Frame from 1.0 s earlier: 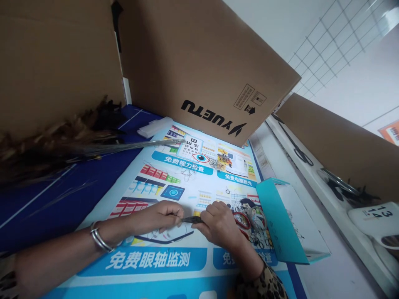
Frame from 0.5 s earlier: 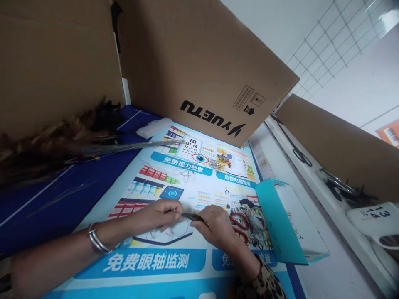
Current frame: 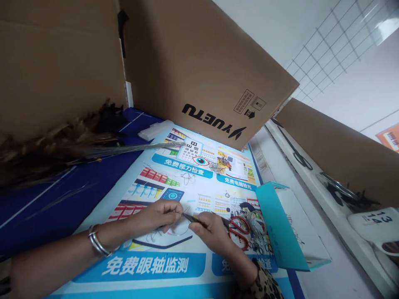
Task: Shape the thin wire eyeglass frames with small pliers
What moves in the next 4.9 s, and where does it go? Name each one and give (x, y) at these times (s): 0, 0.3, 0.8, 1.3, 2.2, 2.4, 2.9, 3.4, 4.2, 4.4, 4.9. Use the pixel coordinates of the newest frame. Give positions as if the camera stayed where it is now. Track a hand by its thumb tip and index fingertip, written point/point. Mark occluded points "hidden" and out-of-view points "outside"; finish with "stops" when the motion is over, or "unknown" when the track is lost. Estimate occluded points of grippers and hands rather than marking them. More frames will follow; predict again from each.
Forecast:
thin wire eyeglass frame: (178, 223) (178, 221) (178, 219) (177, 221) (177, 225) (177, 226) (176, 225) (177, 229) (177, 228) (176, 229) (176, 231)
left hand: (181, 215)/(178, 221) (182, 212)/(179, 214) (182, 212)/(180, 214) (181, 213)/(178, 217) (182, 218)/(176, 222) (181, 219)/(176, 222) (180, 220)/(176, 223) (181, 225)/(176, 228) stops
right hand: (191, 224)/(200, 232) (191, 221)/(199, 231) (192, 221)/(199, 229) (190, 222)/(197, 229) (191, 225)/(200, 222) (191, 225)/(200, 222) (189, 227)/(199, 224) (191, 228)/(202, 222) (192, 228)/(200, 221) (191, 229)/(201, 222) (190, 232)/(203, 222)

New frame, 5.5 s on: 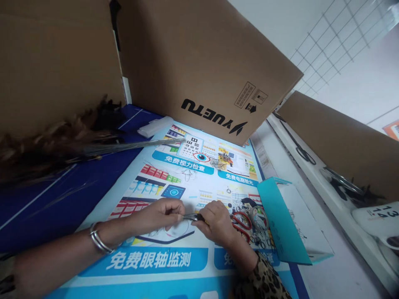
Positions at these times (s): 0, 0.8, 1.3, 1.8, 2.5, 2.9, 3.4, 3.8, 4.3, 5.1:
thin wire eyeglass frame: (178, 223) (178, 223) (179, 222) (180, 221) (180, 224) (178, 225) (178, 225) (178, 225) (179, 224) (177, 208)
left hand: (183, 217)/(179, 221) (182, 217)/(178, 221) (184, 216)/(179, 220) (186, 213)/(181, 218) (186, 216)/(181, 221) (185, 218)/(180, 221) (183, 219)/(179, 222) (184, 219)/(178, 222) (183, 218)/(179, 222) (180, 196)/(176, 204)
right hand: (192, 225)/(201, 217) (192, 223)/(202, 219) (192, 223)/(199, 219) (194, 219)/(199, 220) (192, 222)/(198, 218) (191, 224)/(197, 220) (191, 224)/(201, 217) (191, 224)/(201, 219) (190, 225)/(201, 219) (195, 215)/(201, 214)

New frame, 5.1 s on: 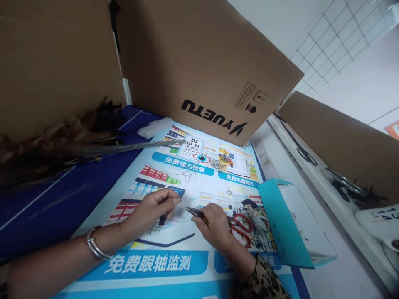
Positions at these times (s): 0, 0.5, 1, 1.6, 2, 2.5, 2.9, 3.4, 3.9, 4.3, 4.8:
small pliers with yellow handles: (199, 214) (197, 220) (199, 219) (196, 221) (205, 214) (207, 210) (206, 210) (201, 212) (198, 211) (203, 213) (203, 211)
thin wire eyeglass frame: (177, 210) (180, 211) (178, 213) (178, 217) (180, 220) (183, 217) (184, 219) (185, 224) (184, 226) (182, 221) (182, 217)
left hand: (180, 198)/(176, 206) (180, 197)/(179, 206) (181, 201)/(179, 210) (182, 203)/(178, 213) (184, 205)/(180, 215) (184, 205)/(179, 215) (186, 210)/(182, 219) (189, 215)/(184, 225) (188, 214)/(179, 227) (185, 204)/(178, 218) (183, 202)/(178, 216)
right hand: (195, 217)/(201, 216) (178, 227)/(194, 220) (182, 226)/(195, 219) (179, 232)/(193, 222) (190, 223)/(200, 214) (199, 211)/(202, 216) (198, 212)/(201, 216) (193, 218)/(194, 221) (191, 219)/(193, 221) (196, 221)/(197, 223) (196, 217)/(196, 221)

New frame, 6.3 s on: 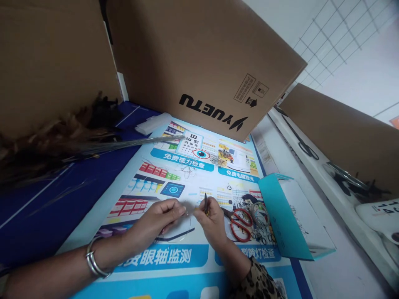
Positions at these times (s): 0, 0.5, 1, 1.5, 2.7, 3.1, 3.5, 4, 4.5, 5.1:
small pliers with yellow handles: (206, 208) (205, 211) (203, 216) (202, 217) (203, 216) (204, 216) (205, 215) (204, 214) (200, 215) (199, 215)
left hand: (186, 207)/(176, 220) (182, 201)/(177, 214) (186, 206)/(177, 219) (187, 206)/(176, 220) (185, 205)/(179, 217) (187, 206)/(180, 218) (188, 208)/(190, 210) (185, 208)/(183, 213) stops
right hand: (196, 211)/(201, 210) (196, 213)/(197, 214) (197, 221)/(205, 227) (196, 223)/(206, 230) (198, 223)/(210, 227) (200, 224)/(213, 228) (200, 222)/(213, 226) (199, 220)/(208, 226) (196, 221)/(201, 216) (196, 222)/(202, 219)

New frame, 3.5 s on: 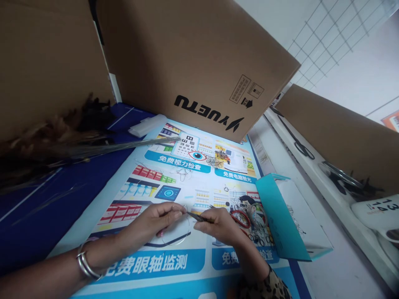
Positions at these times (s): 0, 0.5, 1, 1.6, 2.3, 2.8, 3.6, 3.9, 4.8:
left hand: (182, 212)/(186, 214) (180, 212)/(178, 217) (178, 216)/(179, 217) (178, 216)/(179, 219) (177, 215)/(177, 219) (177, 216)/(178, 219) (178, 216)/(179, 220) (178, 216)/(179, 219) (178, 210)/(175, 225)
right hand: (196, 226)/(209, 230) (194, 224)/(204, 230) (192, 225)/(197, 219) (191, 226)/(197, 222) (191, 224)/(197, 225) (190, 226)/(198, 226) (191, 227)/(199, 228) (191, 228)/(197, 229) (190, 228)/(201, 233)

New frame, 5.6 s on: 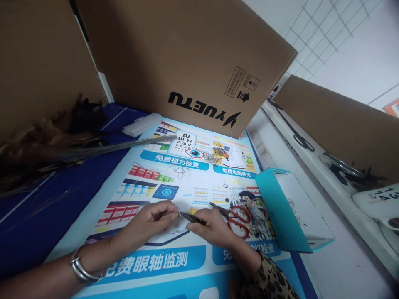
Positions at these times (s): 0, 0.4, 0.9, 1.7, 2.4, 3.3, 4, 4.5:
right hand: (187, 226)/(200, 230) (188, 225)/(201, 229) (189, 227)/(199, 229) (189, 227)/(198, 227) (189, 227)/(198, 225) (186, 225)/(197, 226) (186, 222)/(195, 226) (188, 224)/(196, 221)

